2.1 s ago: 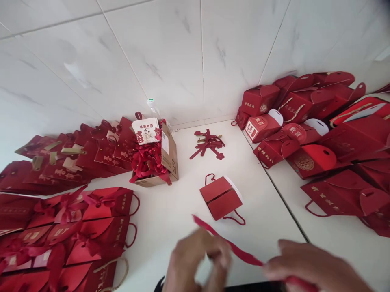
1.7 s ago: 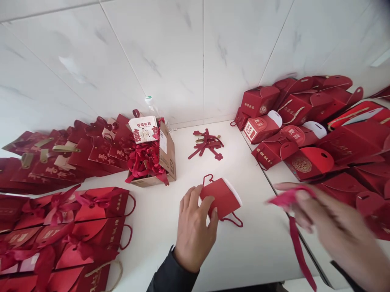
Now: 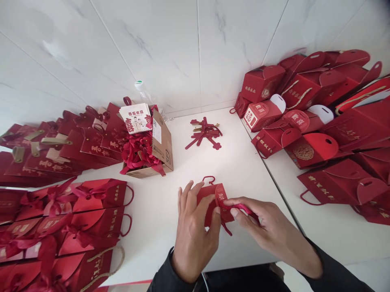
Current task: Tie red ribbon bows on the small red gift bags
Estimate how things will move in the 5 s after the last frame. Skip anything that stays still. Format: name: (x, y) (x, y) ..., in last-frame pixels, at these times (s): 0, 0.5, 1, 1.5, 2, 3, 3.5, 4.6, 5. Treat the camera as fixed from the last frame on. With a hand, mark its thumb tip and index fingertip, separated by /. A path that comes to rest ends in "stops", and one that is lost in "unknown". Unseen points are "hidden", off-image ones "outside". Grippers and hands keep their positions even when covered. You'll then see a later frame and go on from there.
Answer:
small red gift bag with cord handles: (215, 204) (213, 205) (208, 206) (206, 207) (206, 206) (215, 205) stops
red satin ribbon: (239, 208) (234, 210) (207, 203) (199, 208) (198, 208) (199, 206) (205, 204) (210, 201) (214, 204)
left hand: (211, 207)/(219, 198) (204, 203)/(211, 207) (192, 215)/(184, 202) (188, 214)/(181, 202) (189, 214)/(183, 202) (145, 221)/(143, 224) (192, 215)/(192, 199) (191, 214)/(194, 210) (194, 210)/(199, 209)
right hand: (231, 207)/(221, 205) (232, 207)/(223, 192) (207, 200)/(206, 208) (203, 201)/(205, 211) (202, 201)/(204, 210) (239, 195)/(230, 187) (238, 206)/(235, 212) (239, 208)/(235, 211) (232, 205)/(231, 209)

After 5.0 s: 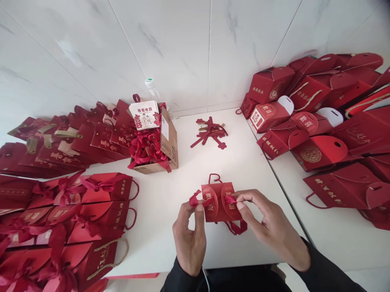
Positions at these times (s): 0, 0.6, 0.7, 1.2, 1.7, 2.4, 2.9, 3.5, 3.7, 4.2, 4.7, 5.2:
red satin ribbon: (219, 200) (222, 201) (223, 201) (223, 208) (222, 201) (223, 208) (228, 213) (227, 209) (227, 208) (228, 211) (225, 206) (223, 204)
left hand: (200, 206)/(204, 205) (208, 204)/(215, 206) (209, 201)/(218, 205) (234, 216)/(235, 221) (222, 201)/(232, 212) (220, 199)/(230, 201) (219, 209)/(235, 204) (215, 207)/(227, 208) (218, 208)/(226, 209) (221, 212)/(228, 210) (203, 208)/(205, 213) (195, 206)/(203, 201)
right hand: (238, 202)/(236, 206) (241, 199)/(244, 209) (239, 199)/(242, 209) (230, 235)/(218, 220) (239, 200)/(225, 194) (236, 203)/(234, 211) (234, 197)/(224, 200) (227, 200)/(229, 209) (233, 197)/(236, 208) (239, 210)/(254, 217) (251, 199)/(272, 211) (248, 198)/(247, 199)

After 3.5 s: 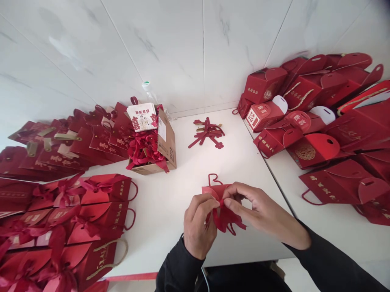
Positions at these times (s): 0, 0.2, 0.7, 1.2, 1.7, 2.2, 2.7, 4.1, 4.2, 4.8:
left hand: (211, 205)/(222, 205) (214, 206)/(221, 207) (217, 210)/(223, 207) (200, 207)/(202, 211) (192, 205)/(200, 200) (190, 204)/(196, 212) (195, 193)/(183, 188) (193, 203)/(197, 200) (194, 202)/(197, 199) (208, 205)/(204, 207)
right hand: (222, 198)/(225, 206) (227, 194)/(230, 205) (234, 207)/(249, 214) (246, 197)/(267, 208) (244, 196)/(243, 198) (252, 190)/(257, 199) (248, 198)/(252, 203) (243, 200)/(240, 200) (240, 201)/(236, 197) (240, 200)/(238, 202)

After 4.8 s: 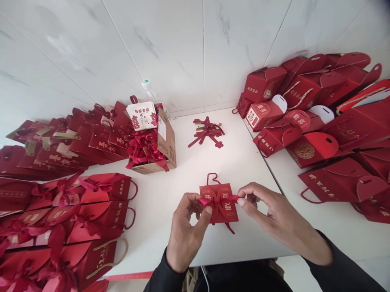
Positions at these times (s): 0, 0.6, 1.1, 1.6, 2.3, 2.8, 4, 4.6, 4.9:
small red gift bag with cord handles: (218, 204) (218, 203) (218, 203) (219, 204) (216, 209) (215, 211) (218, 213) stops
left hand: (208, 203)/(204, 205) (191, 202)/(192, 200) (201, 203)/(200, 208) (214, 201)/(220, 207) (224, 210)/(227, 208) (217, 198)/(219, 208) (220, 200)/(220, 219) (224, 206)/(222, 204) (216, 198)/(223, 206)
right hand: (240, 198)/(238, 201) (238, 196)/(240, 201) (237, 201)/(233, 200) (235, 206)/(224, 198) (226, 205)/(225, 212) (225, 215)/(218, 221) (226, 202)/(220, 198) (225, 208)/(215, 211) (229, 205)/(222, 209)

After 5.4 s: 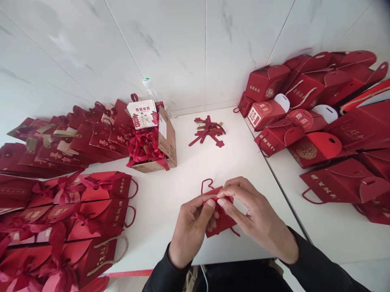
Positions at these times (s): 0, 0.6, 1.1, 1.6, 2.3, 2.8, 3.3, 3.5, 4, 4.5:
left hand: (218, 197)/(224, 201) (215, 199)/(215, 202) (216, 199)/(218, 202) (221, 206)/(215, 205) (206, 207)/(216, 206) (207, 212)/(211, 210) (197, 220)/(201, 213) (202, 217)/(204, 214) (199, 217)/(200, 219) (192, 208)/(190, 213)
right hand: (223, 199)/(219, 200) (225, 207)/(217, 199) (224, 206)/(216, 203) (225, 212)/(221, 212) (221, 210)/(216, 204) (219, 204)/(221, 211) (230, 194)/(230, 201) (226, 198)/(224, 196) (228, 195)/(228, 201) (229, 194)/(227, 198)

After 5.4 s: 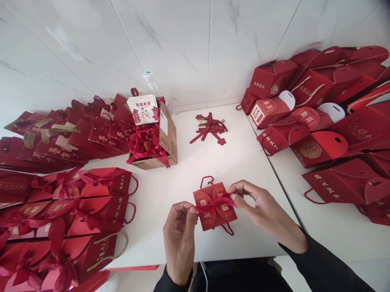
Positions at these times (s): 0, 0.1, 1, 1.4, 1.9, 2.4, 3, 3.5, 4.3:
left hand: (195, 205)/(194, 211) (195, 205)/(194, 211) (189, 204)/(188, 202) (205, 216)/(205, 206) (195, 222)/(199, 224) (185, 226)/(189, 228) (215, 207)/(212, 200) (210, 205)/(212, 204) (210, 205)/(214, 205)
right hand: (230, 193)/(229, 198) (231, 193)/(230, 199) (236, 193)/(233, 194) (226, 198)/(219, 185) (229, 188)/(227, 192) (233, 188)/(231, 189) (226, 194)/(227, 202) (229, 192)/(228, 199) (227, 192)/(228, 199)

